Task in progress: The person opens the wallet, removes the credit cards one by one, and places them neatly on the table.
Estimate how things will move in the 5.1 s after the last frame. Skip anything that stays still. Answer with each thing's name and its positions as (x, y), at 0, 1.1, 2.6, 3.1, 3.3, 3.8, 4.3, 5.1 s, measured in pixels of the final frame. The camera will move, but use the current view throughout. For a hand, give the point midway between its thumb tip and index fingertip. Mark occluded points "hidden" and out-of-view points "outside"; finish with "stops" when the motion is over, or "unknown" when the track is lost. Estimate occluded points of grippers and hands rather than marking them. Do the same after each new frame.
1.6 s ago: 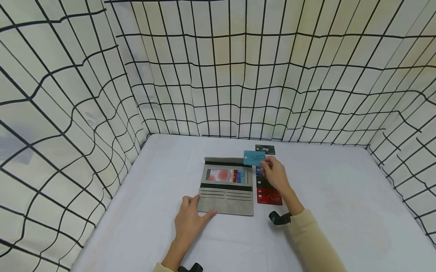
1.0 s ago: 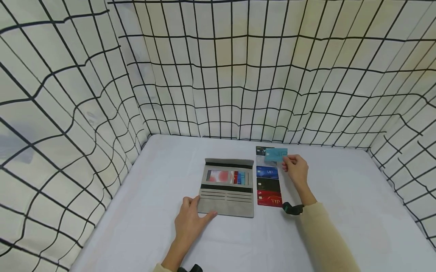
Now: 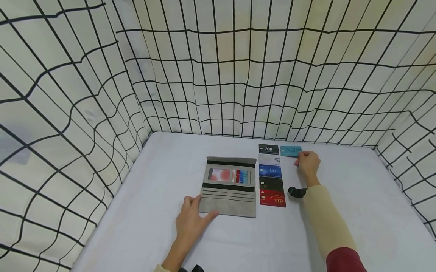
right hand: (291, 152) (289, 156) (278, 151) (265, 151) (260, 152) (247, 157) (236, 162) (228, 169)

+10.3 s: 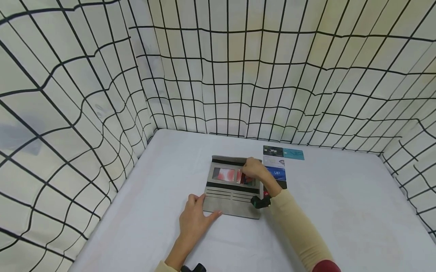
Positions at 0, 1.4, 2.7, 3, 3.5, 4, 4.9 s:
white card with red circles: (230, 175) (231, 176) (233, 176) (234, 175) (235, 176) (238, 176) (245, 176)
right hand: (236, 172) (232, 173) (233, 176) (234, 173) (235, 174) (238, 174) (244, 176)

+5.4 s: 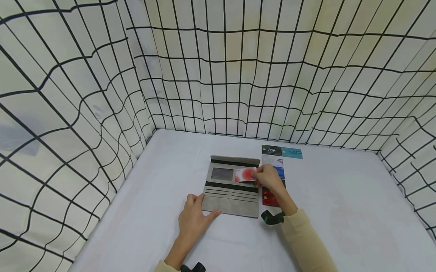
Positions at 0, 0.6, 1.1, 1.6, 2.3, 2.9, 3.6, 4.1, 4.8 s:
white card with red circles: (246, 175) (250, 173) (257, 169) (269, 162) (283, 161) (297, 161) (298, 164) (295, 164) (294, 163)
right hand: (245, 174) (249, 172) (256, 167) (268, 163) (284, 162) (298, 164) (298, 167) (296, 166) (295, 166)

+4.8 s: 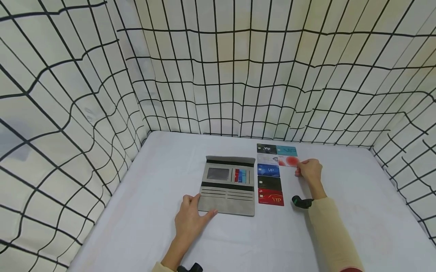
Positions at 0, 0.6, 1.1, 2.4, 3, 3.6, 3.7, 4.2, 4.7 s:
right hand: (290, 164) (289, 164) (290, 163) (283, 158) (276, 157) (266, 159) (264, 159) (256, 161) (247, 161)

